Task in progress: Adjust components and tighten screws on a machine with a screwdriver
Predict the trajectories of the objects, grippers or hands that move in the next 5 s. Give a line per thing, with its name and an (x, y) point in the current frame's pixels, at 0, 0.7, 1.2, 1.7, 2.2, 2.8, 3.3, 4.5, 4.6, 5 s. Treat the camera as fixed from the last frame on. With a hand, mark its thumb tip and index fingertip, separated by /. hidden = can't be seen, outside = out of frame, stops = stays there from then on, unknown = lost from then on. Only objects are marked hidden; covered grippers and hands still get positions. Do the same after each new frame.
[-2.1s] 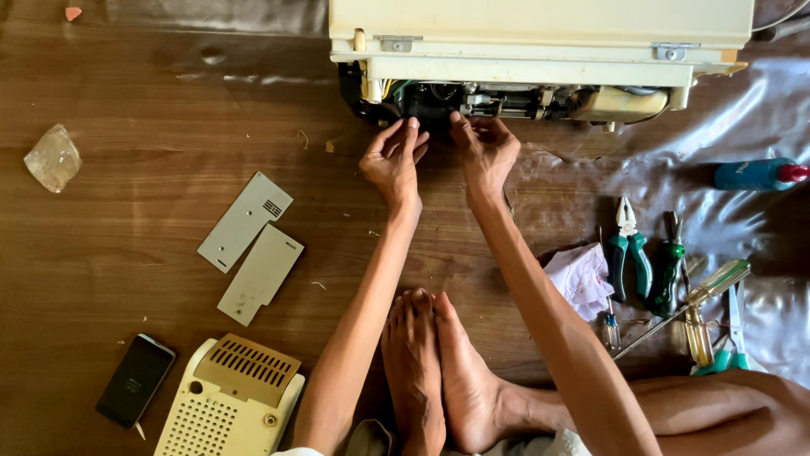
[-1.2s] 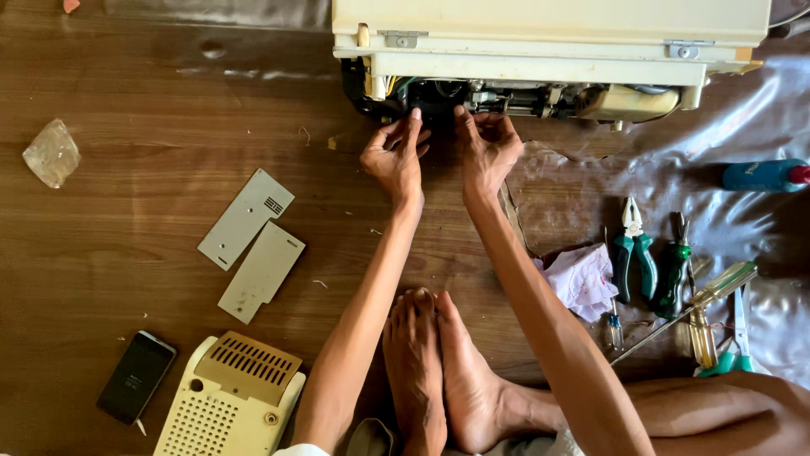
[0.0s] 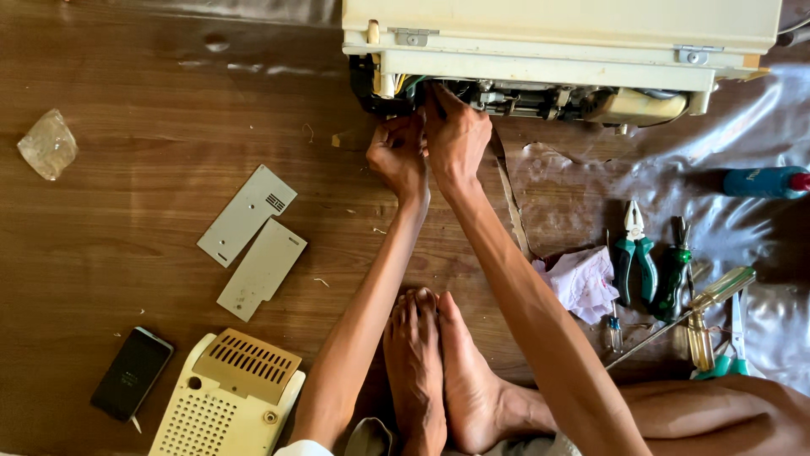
small thin screwdriver with blue handle: (613, 303) (613, 303) (613, 303) (613, 303) (613, 303) (629, 300) (639, 275) (449, 161) stops
crumpled pale purple cloth: (582, 282) (582, 282) (582, 282) (582, 282) (582, 282) (616, 296) (599, 291) (576, 280) stops
left hand: (419, 112)/(416, 120) (422, 126)/(414, 119) (421, 146)/(418, 122) (423, 138)/(416, 118) (423, 134)/(423, 110) (640, 318)/(639, 264) (615, 272)/(616, 257) (442, 127)/(434, 111) stops
right hand: (431, 90)/(430, 85) (432, 92)/(432, 85) (427, 87)/(423, 98) (433, 80)/(427, 102) (505, 160)/(497, 152) (623, 334)/(639, 323) (647, 314)/(628, 295) (461, 197)/(452, 182) stops

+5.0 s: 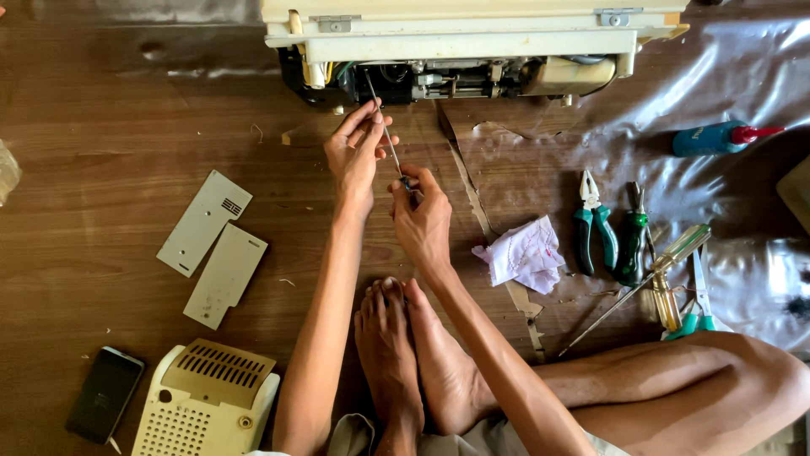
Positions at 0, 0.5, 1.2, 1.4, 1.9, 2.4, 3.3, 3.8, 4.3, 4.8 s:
small thin screwdriver with blue handle: (391, 144) (381, 143) (384, 141) (381, 140) (384, 142) (375, 139) (380, 142) (381, 148) (380, 140) (373, 139)
left hand: (382, 115)/(374, 100) (377, 114)/(383, 102) (377, 106)/(385, 100) (377, 104)/(385, 99) (379, 102)/(383, 98) (376, 102)/(382, 98) (380, 98)/(382, 96) (378, 98)/(381, 96) stops
right hand: (399, 183)/(398, 168) (391, 176)/(375, 163) (394, 168)/(380, 170) (391, 166)/(379, 165) (390, 172)/(386, 161) (380, 171)/(378, 169) (384, 145)/(380, 170) (385, 144)/(387, 153) (385, 158)/(373, 163) (379, 149)/(387, 174)

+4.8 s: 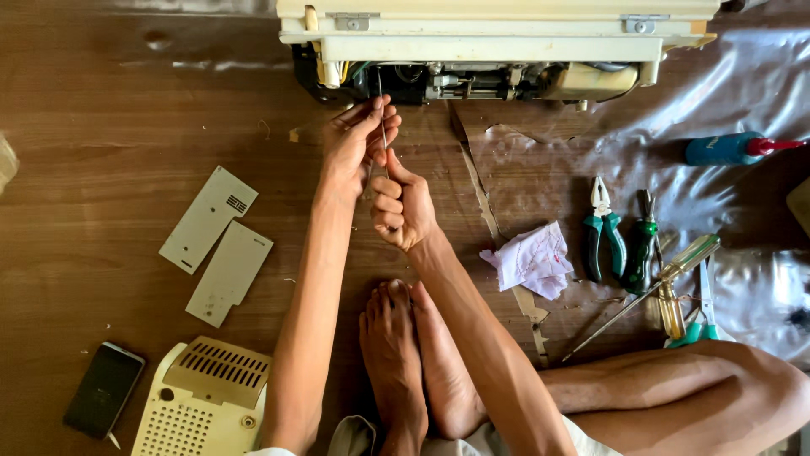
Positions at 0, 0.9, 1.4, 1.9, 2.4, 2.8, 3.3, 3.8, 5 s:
small thin screwdriver with blue handle: (383, 141) (387, 140) (387, 137) (392, 135) (388, 144) (390, 140) (453, 173) (576, 204) (562, 211)
long screwdriver with clear green-yellow handle: (642, 298) (642, 298) (642, 298) (642, 298) (642, 298) (642, 298) (642, 298) (656, 304) (452, 210)
left hand: (384, 101)/(386, 96) (384, 101)/(389, 99) (384, 98)/(389, 95) (385, 94)/(390, 93) (383, 97)/(385, 98) (385, 99)/(388, 100) (462, 154)/(457, 142) (608, 206)/(616, 182) (436, 155)/(426, 133)
right hand: (390, 151)/(398, 177) (385, 162)/(390, 148) (390, 149)/(377, 147) (386, 169)/(388, 137) (389, 149)/(382, 143) (381, 158)/(387, 141) (450, 204)/(443, 191) (694, 254)/(750, 253) (484, 255)/(466, 245)

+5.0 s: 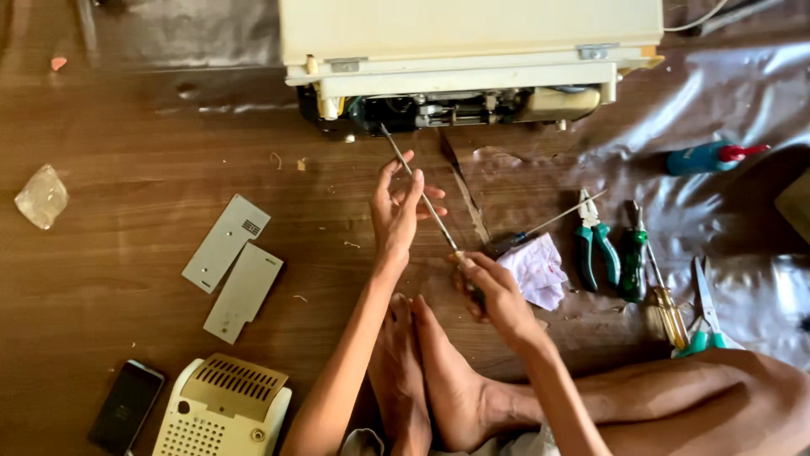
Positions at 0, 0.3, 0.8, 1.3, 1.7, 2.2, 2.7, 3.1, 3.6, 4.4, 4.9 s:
long screwdriver with clear green-yellow handle: (438, 222) (405, 207) (400, 203) (397, 202) (394, 203) (387, 205) (378, 205) (382, 205) (384, 204) (387, 204) (380, 206)
left hand: (417, 172)/(409, 155) (396, 153)/(392, 137) (390, 151)/(387, 138) (389, 152)/(385, 138) (386, 150)/(384, 139) (377, 151)/(387, 136) (372, 150)/(384, 138) (369, 149)/(386, 137) (376, 147)/(385, 135) stops
right hand: (467, 260)/(452, 254) (424, 251)/(402, 252) (416, 248)/(394, 249) (413, 249)/(391, 250) (410, 249)/(388, 248) (393, 246)/(395, 242) (391, 241)/(366, 252) (377, 250)/(391, 244) (403, 240)/(376, 244) (390, 250)/(392, 247) (390, 251)/(372, 250)

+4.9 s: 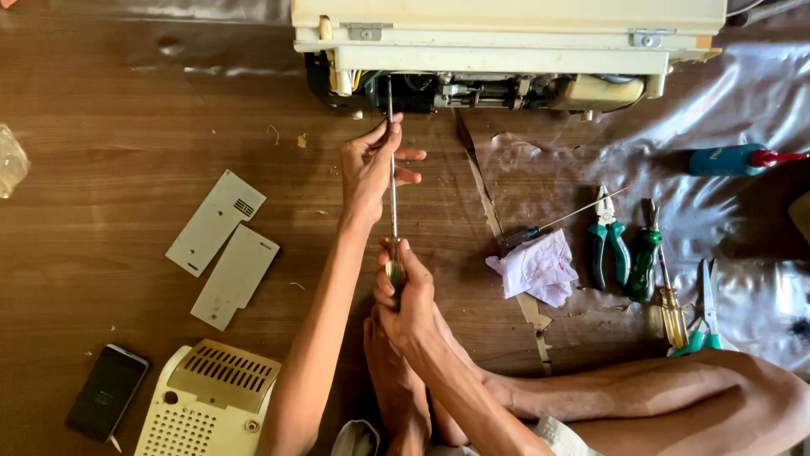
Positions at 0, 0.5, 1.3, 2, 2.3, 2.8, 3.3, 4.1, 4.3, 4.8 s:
long screwdriver with clear green-yellow handle: (394, 193) (392, 195) (393, 191) (397, 195) (409, 196) (408, 202) (402, 193) (400, 187) (389, 188) (397, 187)
left hand: (398, 126)/(401, 114) (388, 121)/(404, 115) (386, 90)/(405, 111) (386, 94)/(404, 115) (386, 105)/(407, 119) (389, 113)/(411, 112) (389, 110)/(406, 100) (399, 118)/(401, 112) (394, 128)/(401, 117) (390, 121)/(408, 112)
right hand: (403, 243)/(382, 239) (382, 242)/(398, 233) (400, 238)/(383, 236) (408, 250)/(387, 241) (418, 242)/(397, 230) (426, 250)/(405, 250) (418, 234)/(387, 237) (396, 241)/(409, 231) (384, 238)/(389, 229) (390, 234)/(406, 224)

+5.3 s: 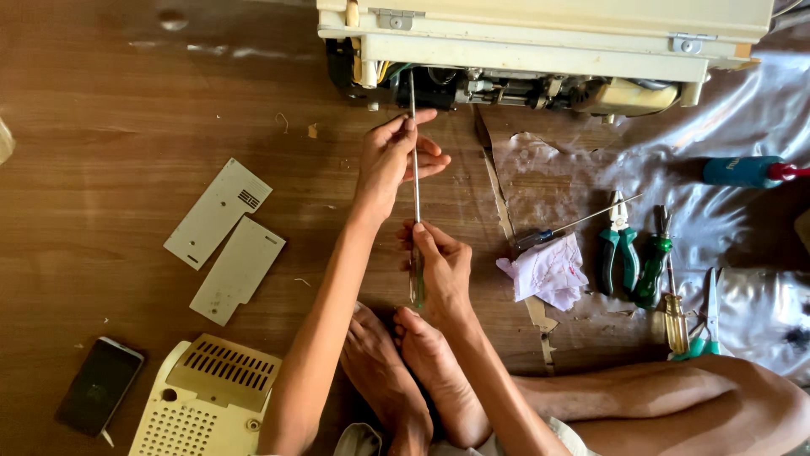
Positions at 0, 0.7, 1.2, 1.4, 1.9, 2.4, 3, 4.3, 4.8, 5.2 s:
right hand: (417, 227)/(407, 223) (416, 221)/(411, 216) (402, 215)/(414, 210) (408, 213)/(420, 210) (418, 208)/(401, 211) (419, 202)/(411, 204) (409, 186)/(399, 199) (411, 201)/(398, 202) (425, 188)/(410, 194) (416, 197)/(403, 195)

